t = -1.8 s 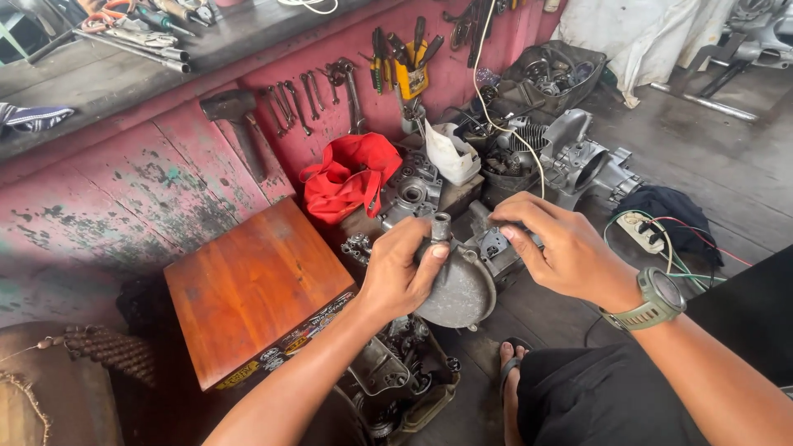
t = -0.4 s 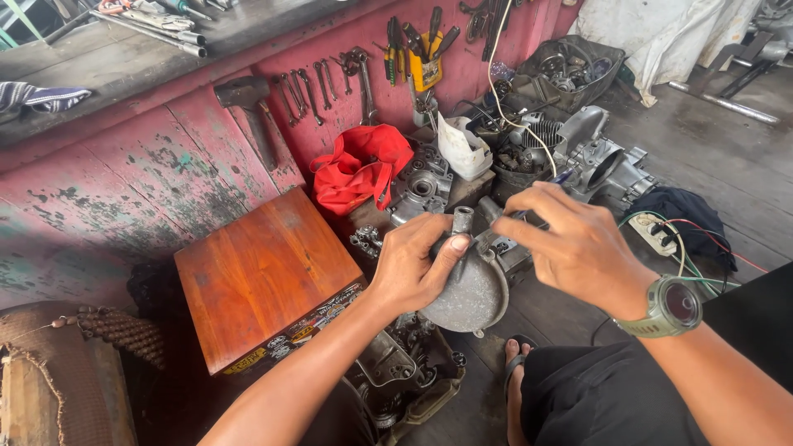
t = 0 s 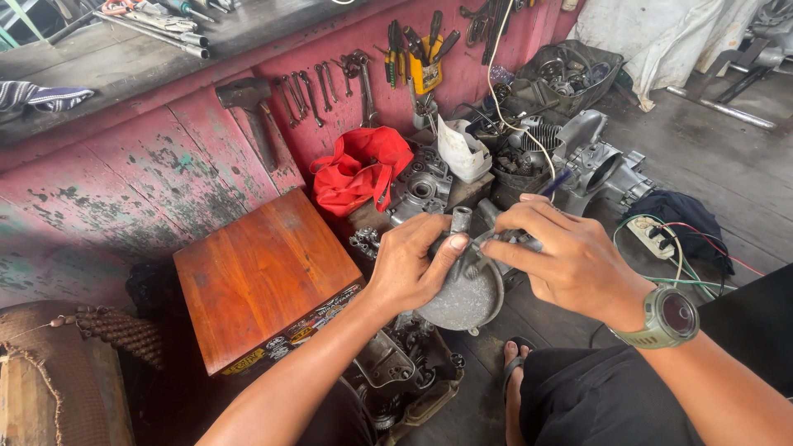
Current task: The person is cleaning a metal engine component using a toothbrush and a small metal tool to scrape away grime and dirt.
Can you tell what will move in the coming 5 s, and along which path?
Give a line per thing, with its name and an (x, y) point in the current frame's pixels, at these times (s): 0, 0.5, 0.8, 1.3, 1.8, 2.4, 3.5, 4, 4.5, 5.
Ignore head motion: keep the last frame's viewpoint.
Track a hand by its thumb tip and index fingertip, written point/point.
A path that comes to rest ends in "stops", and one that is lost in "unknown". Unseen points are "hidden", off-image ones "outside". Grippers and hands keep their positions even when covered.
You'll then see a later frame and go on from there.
round grey metal engine cover: (466, 290) (460, 283) (456, 281) (450, 278) (449, 273) (455, 250) (479, 267) (470, 293) (466, 291) (467, 284)
blue-handled toothbrush: (496, 238) (506, 231) (507, 245) (500, 234) (500, 235) (509, 228) (504, 226) (515, 221) (502, 238) (514, 215)
left hand: (461, 237)/(457, 237) (444, 223)/(443, 234) (433, 216)/(436, 231) (432, 216)/(433, 230) (428, 215)/(429, 226) (408, 210)/(436, 195) (443, 230)/(465, 216) (436, 223)/(468, 232) (435, 217)/(467, 231) (434, 217)/(463, 226)
right hand: (525, 233)/(488, 249) (530, 226)/(511, 231) (525, 229)/(507, 239) (525, 231)/(512, 247) (514, 241)/(512, 250) (522, 236)/(525, 241) (513, 230)/(516, 238) (522, 211)/(515, 217) (511, 233)/(502, 234) (523, 221)/(525, 224)

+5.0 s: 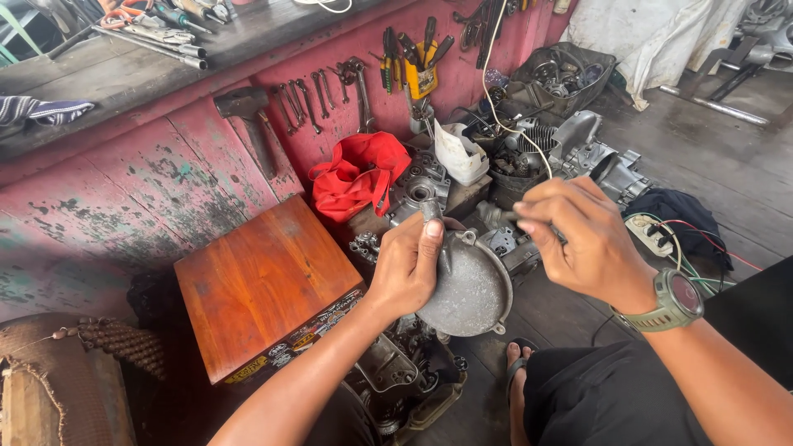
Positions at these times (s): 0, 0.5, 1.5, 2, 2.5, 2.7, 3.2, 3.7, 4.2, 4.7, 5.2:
round grey metal engine cover: (467, 285) (468, 275) (467, 269) (456, 258) (437, 241) stops
blue-handled toothbrush: (512, 216) (503, 223) (490, 229) (502, 227) (505, 234) (506, 241) (502, 250) (503, 251) (495, 257) (503, 249) (501, 251)
left hand: (432, 219)/(461, 228) (435, 223)/(445, 236) (432, 224)/(445, 226) (406, 204)/(432, 211) (362, 196)/(397, 224) (366, 193)/(383, 234) (361, 192)/(379, 232) (359, 192)/(395, 231) (364, 193)/(396, 226) stops
right hand: (521, 220)/(523, 224) (508, 227)/(513, 235) (500, 230)/(501, 242) (511, 227)/(518, 237) (518, 243)/(523, 251) (522, 249)/(522, 249) (511, 248)/(520, 251) (512, 255)/(523, 265) (506, 261)/(516, 273) (514, 252)/(522, 262) (509, 255)/(524, 266)

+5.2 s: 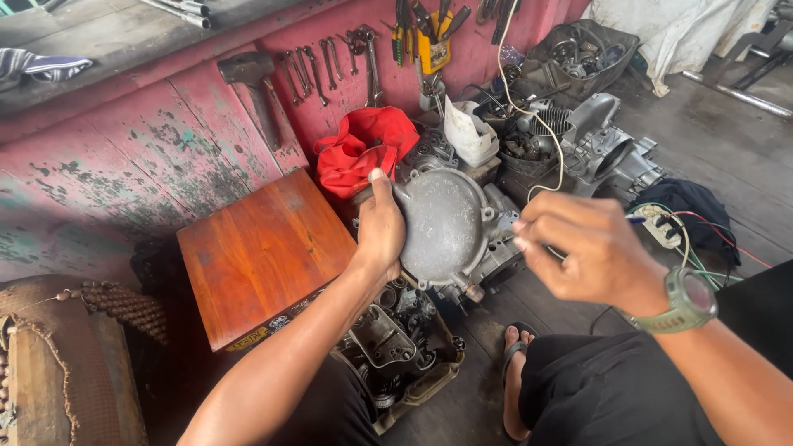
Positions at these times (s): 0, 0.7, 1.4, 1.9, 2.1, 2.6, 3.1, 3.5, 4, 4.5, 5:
round grey metal engine cover: (441, 225) (441, 225) (437, 216) (439, 212) (436, 212) (439, 210) (444, 216) (449, 220) (456, 218) (465, 226) (461, 222)
blue-handled toothbrush: (512, 234) (502, 221) (529, 191) (497, 225) (506, 214) (494, 230) (499, 231) (500, 237) (510, 228) (504, 222) (511, 199)
left hand: (375, 169)/(407, 205) (371, 175)/(412, 193) (360, 177)/(395, 201) (359, 178)/(406, 193) (357, 179)/(402, 191) (361, 181)/(406, 186) (367, 175)/(408, 192) (374, 175)/(409, 200) (400, 174)/(428, 195) (433, 188)/(472, 212) (424, 194)/(460, 221)
right hand: (520, 238)/(535, 251) (510, 228)/(519, 233) (542, 194)/(549, 205) (507, 230)/(523, 241) (523, 215)/(523, 221) (517, 231)/(508, 234) (535, 220)/(517, 234) (542, 227)/(519, 245) (530, 219)/(519, 221) (516, 222)/(512, 216) (491, 225)/(483, 205)

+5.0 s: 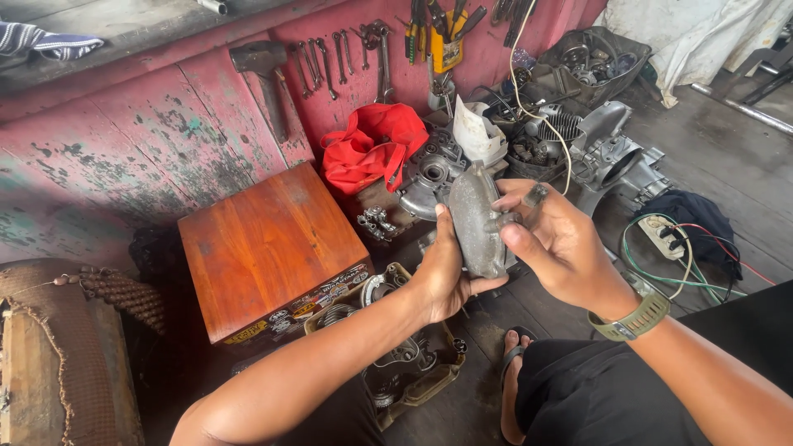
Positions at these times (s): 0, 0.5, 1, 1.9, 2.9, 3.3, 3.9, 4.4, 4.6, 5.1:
round grey metal engine cover: (477, 223) (512, 247) (496, 240) (499, 216) (493, 209) stops
blue-handled toothbrush: (533, 202) (555, 199) (557, 185) (538, 194) (509, 211) (514, 209) (506, 212) (533, 201) (513, 213) (510, 219)
left hand: (440, 193)/(472, 222) (496, 262)/(474, 152) (505, 252)/(491, 209) (500, 229)/(483, 225) (502, 233)/(484, 227) (503, 234)/(478, 239) (508, 227)/(477, 233) (496, 226)/(474, 228) (502, 233)/(478, 237) (505, 238)/(480, 240)
right hand: (511, 228)/(503, 207) (533, 211)/(513, 210) (548, 199)/(538, 155) (548, 207)/(535, 193) (520, 220)/(521, 208) (529, 217)/(527, 224) (520, 225)/(521, 236) (533, 205)/(533, 196) (512, 220)/(515, 219) (510, 226)/(520, 237)

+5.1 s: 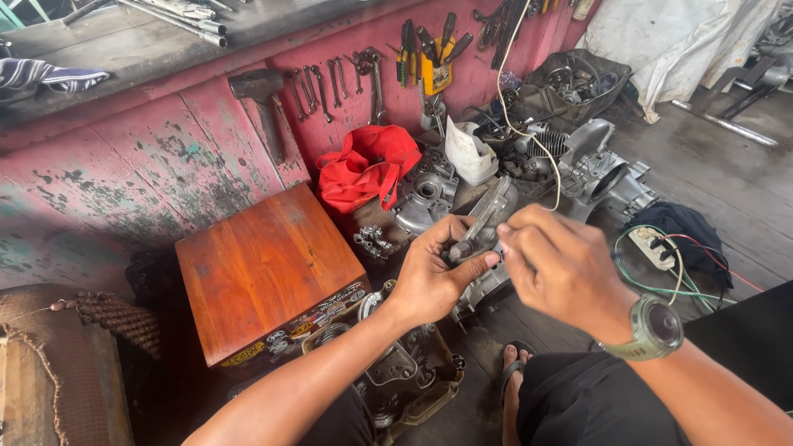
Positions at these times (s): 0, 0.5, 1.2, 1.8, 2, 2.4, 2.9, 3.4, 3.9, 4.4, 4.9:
blue-handled toothbrush: (499, 235) (499, 232) (495, 236) (514, 218) (492, 241) (501, 231) (507, 224) (507, 222) (495, 239) (535, 212) (532, 217)
right hand: (500, 242)/(510, 252) (507, 234)/(512, 252) (501, 238)/(505, 255) (517, 224)/(521, 239) (497, 243)/(504, 259) (510, 236)/(509, 245) (514, 235)/(513, 242) (513, 232)/(510, 240) (506, 246)/(506, 253) (536, 215)/(543, 223) (533, 219)/(531, 221)

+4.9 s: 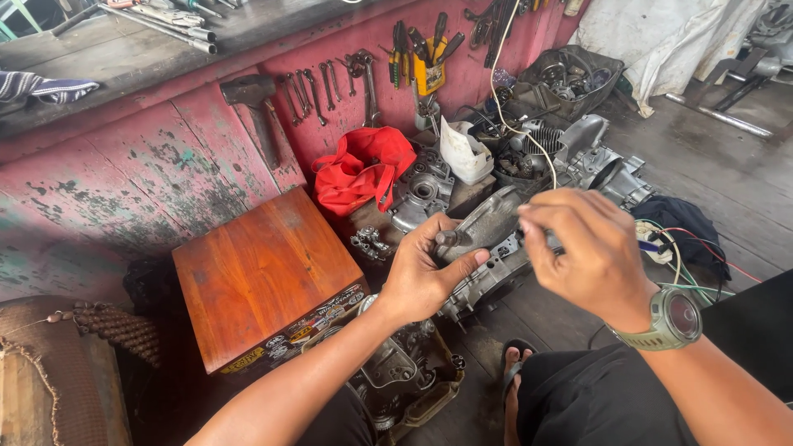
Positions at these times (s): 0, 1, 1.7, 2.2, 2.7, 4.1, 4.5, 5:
round grey metal engine cover: (484, 227) (481, 234) (479, 236) (481, 236) (470, 244) stops
blue-handled toothbrush: (523, 216) (505, 214) (496, 221) (503, 214) (487, 235) (492, 235) (500, 220) (493, 224)
left hand: (481, 256)/(455, 257) (483, 251)/(470, 242) (484, 250)/(473, 242) (482, 257)/(478, 244) (486, 253)/(485, 236) (490, 253)/(479, 242) stops
right hand: (524, 217)/(522, 219) (516, 218)/(508, 220) (503, 228)/(497, 230) (509, 221)/(501, 221) (498, 235)/(497, 242) (502, 234)/(493, 240) (511, 219)/(506, 225) (503, 222)/(498, 228)

